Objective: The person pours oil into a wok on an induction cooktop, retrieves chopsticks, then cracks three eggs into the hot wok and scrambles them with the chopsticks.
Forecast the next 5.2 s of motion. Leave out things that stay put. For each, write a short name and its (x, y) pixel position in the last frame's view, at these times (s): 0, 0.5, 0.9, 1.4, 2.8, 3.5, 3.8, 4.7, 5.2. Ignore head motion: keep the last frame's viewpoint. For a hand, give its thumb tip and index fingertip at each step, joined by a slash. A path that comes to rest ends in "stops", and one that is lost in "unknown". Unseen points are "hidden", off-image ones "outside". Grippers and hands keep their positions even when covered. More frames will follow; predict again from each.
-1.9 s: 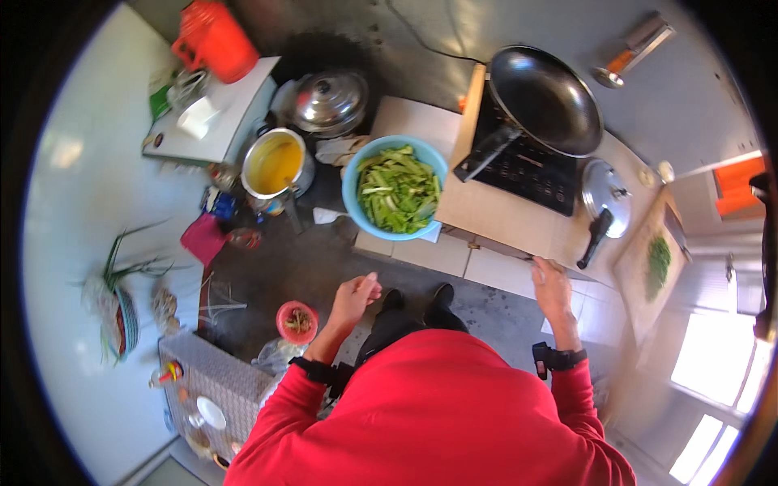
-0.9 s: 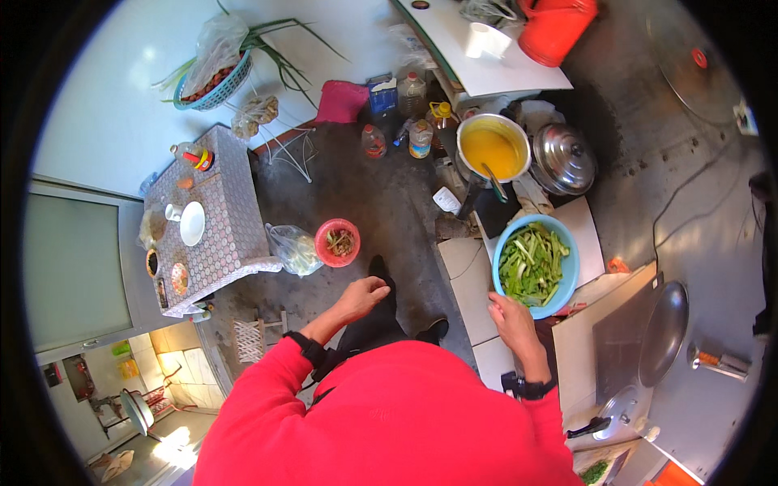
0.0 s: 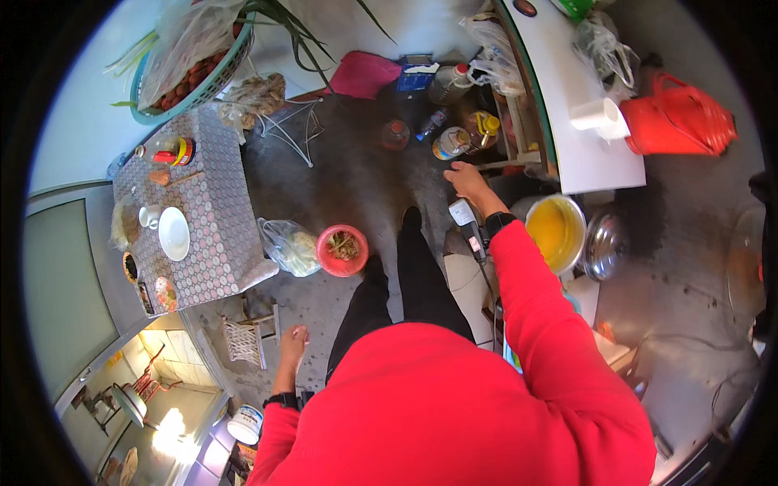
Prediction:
large cooking oil bottle with yellow cap: (480, 131) (480, 131) (479, 131) (488, 151) (403, 186) (429, 312) (448, 388) (461, 405) (459, 412)
left hand: (304, 325)/(308, 329) (336, 390)/(336, 399) (343, 390)/(345, 399) (334, 397)/(337, 405) (354, 220)/(351, 207) (416, 326)/(428, 326) (443, 384)/(442, 388) (427, 433)/(443, 440) (433, 438)/(448, 444)
right hand: (443, 171)/(450, 168) (474, 143)/(485, 140) (481, 131)/(489, 129) (506, 141)/(506, 154) (418, 202)/(426, 210) (430, 361)/(437, 329) (461, 395)/(479, 372) (459, 422)/(465, 409) (445, 425)/(447, 414)

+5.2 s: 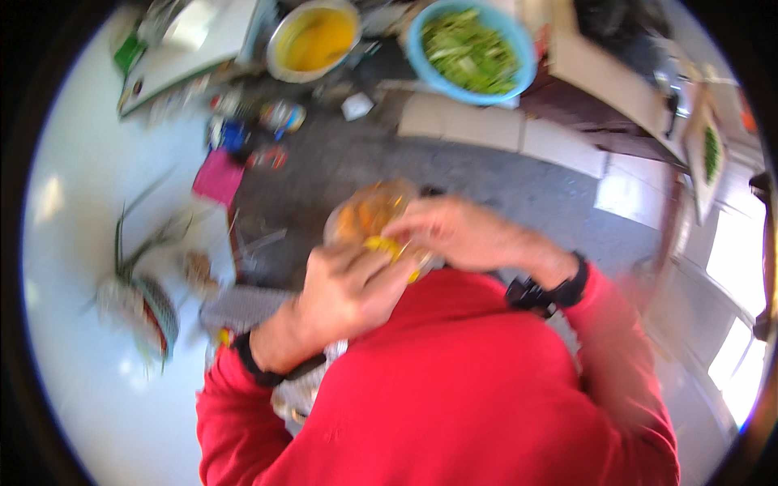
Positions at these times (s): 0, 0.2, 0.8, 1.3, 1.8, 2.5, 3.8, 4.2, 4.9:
large cooking oil bottle with yellow cap: (377, 221) (424, 216) (695, 210) (711, 139) (702, 119) (712, 126) (717, 124) (668, 116) (699, 162)
left hand: (389, 276)/(407, 262) (429, 269)/(447, 265) (725, 164)/(739, 170) unknown
right hand: (412, 243)/(388, 234) (456, 290)/(435, 256) (698, 178)/(698, 166) (736, 132)/(728, 130) unknown

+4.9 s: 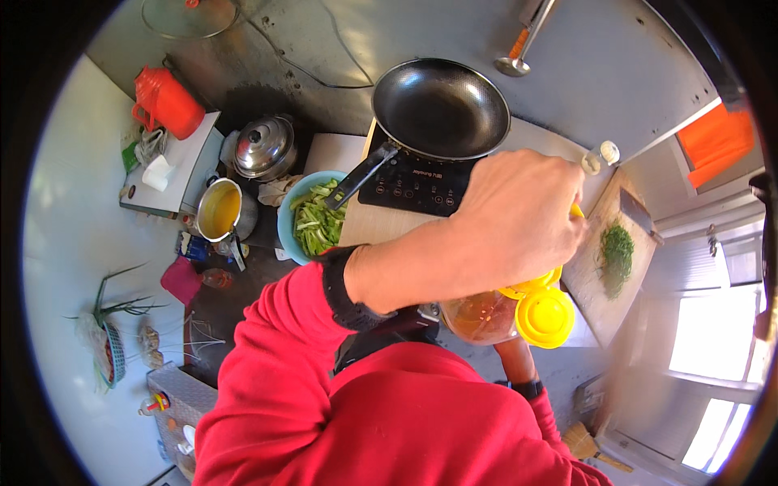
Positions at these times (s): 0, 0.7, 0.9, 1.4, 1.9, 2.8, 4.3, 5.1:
large cooking oil bottle with yellow cap: (492, 304) (492, 298) (514, 279) (555, 229) (568, 204) (576, 178) (566, 165) (561, 147)
left hand: (584, 229)/(561, 203) (574, 284)/(590, 283) (594, 243)/(607, 246) (584, 143)/(580, 140) (589, 114)/(579, 113) (564, 99)/(557, 102) (553, 82)/(542, 84) (550, 67)/(538, 66)
right hand: (521, 287)/(495, 274) (539, 320)/(516, 302) (560, 317)/(543, 300) (620, 279)/(599, 282) (635, 239)/(618, 253) (652, 193)/(640, 206) (642, 178)/(637, 198) (637, 160)/(630, 181)

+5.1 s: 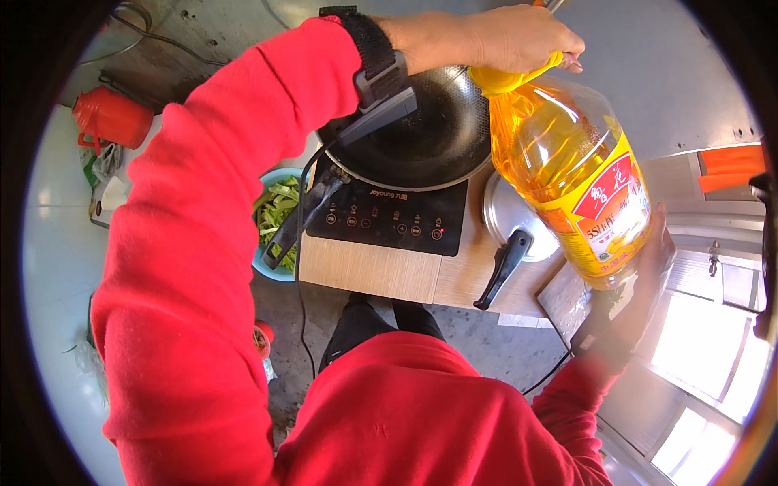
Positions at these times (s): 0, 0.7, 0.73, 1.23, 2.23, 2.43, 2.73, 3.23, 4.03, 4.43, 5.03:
large cooking oil bottle with yellow cap: (569, 173) (558, 199) (558, 201) (561, 199) (557, 206) (556, 208) (557, 207) (544, 203) (431, 292) (406, 337) (408, 342)
left hand: (574, 66)/(554, 61) (590, 89)/(574, 83) (588, 91)/(572, 85) (568, 86)/(552, 81) (554, 100)/(540, 98) (551, 102)/(542, 100) (550, 103)/(535, 103) (620, 117)/(609, 107) (548, 355)/(561, 335) (508, 316)/(515, 295) (527, 304)/(537, 282)
right hand: (660, 203)/(644, 215) (642, 236)/(623, 243) (642, 237)/(623, 243) (654, 229)/(638, 242) (647, 229)/(634, 241) (649, 229)/(637, 245) (648, 229)/(637, 243) (606, 257)/(579, 265) (475, 287)/(460, 267) (529, 363)/(535, 329) (437, 365)/(453, 355)

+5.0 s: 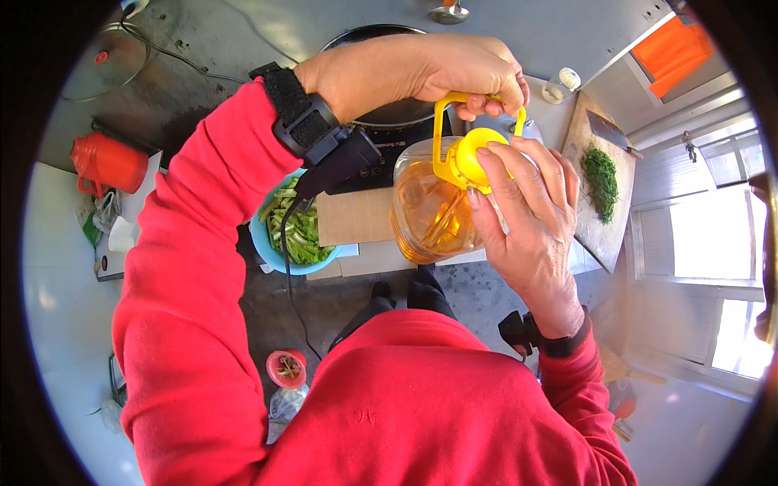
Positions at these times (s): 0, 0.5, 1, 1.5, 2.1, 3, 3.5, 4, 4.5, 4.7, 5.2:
large cooking oil bottle with yellow cap: (447, 198) (432, 261) (315, 437) (262, 341) (258, 297) (249, 311) (249, 311) (249, 311) (249, 311) hidden hidden
left hand: (519, 116)/(520, 111) (547, 200)/(545, 176) (328, 363)/(321, 357) (265, 327)/(265, 327) (256, 299)/(256, 301) (300, 363)/(297, 357) (268, 383)/(250, 357) (374, 453)/(342, 468) outside outside outside
right hand: (479, 196)/(486, 158) (612, 247)/(600, 206) (424, 225)/(400, 202) (373, 201)/(368, 175) (410, 227)/(410, 204) (332, 289)/(321, 273) (296, 342)/(310, 328) (348, 472)/(356, 460) outside outside outside

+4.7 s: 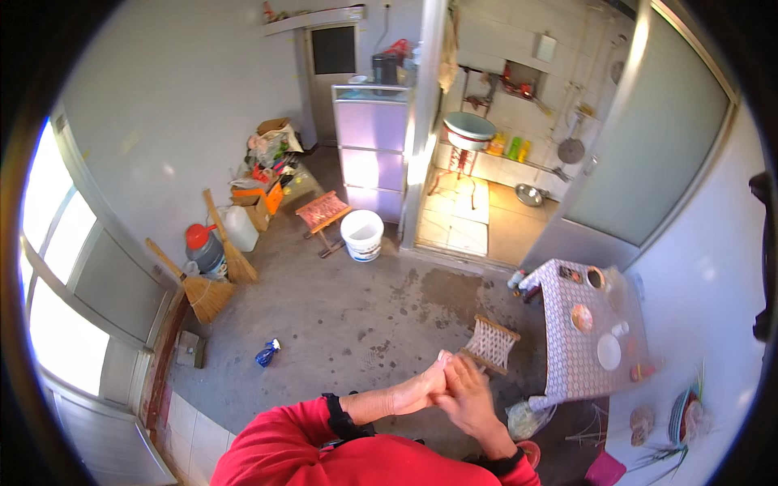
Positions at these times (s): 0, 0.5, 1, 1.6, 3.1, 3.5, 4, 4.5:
left hand: (442, 357)/(460, 361) (334, 318)/(335, 282) (321, 245)/(318, 224) (331, 187)/(331, 176) (261, 146)/(264, 143) (259, 130)/(260, 129) (290, 112)/(292, 112) (354, 73)/(358, 73)
right hand: (449, 394)/(465, 361) (357, 260)/(352, 264) (307, 121)/(299, 104) (365, 86)/(353, 82) (357, 89)/(367, 85) (366, 94)/(373, 96) (356, 93)/(362, 96) (342, 92)/(350, 91)

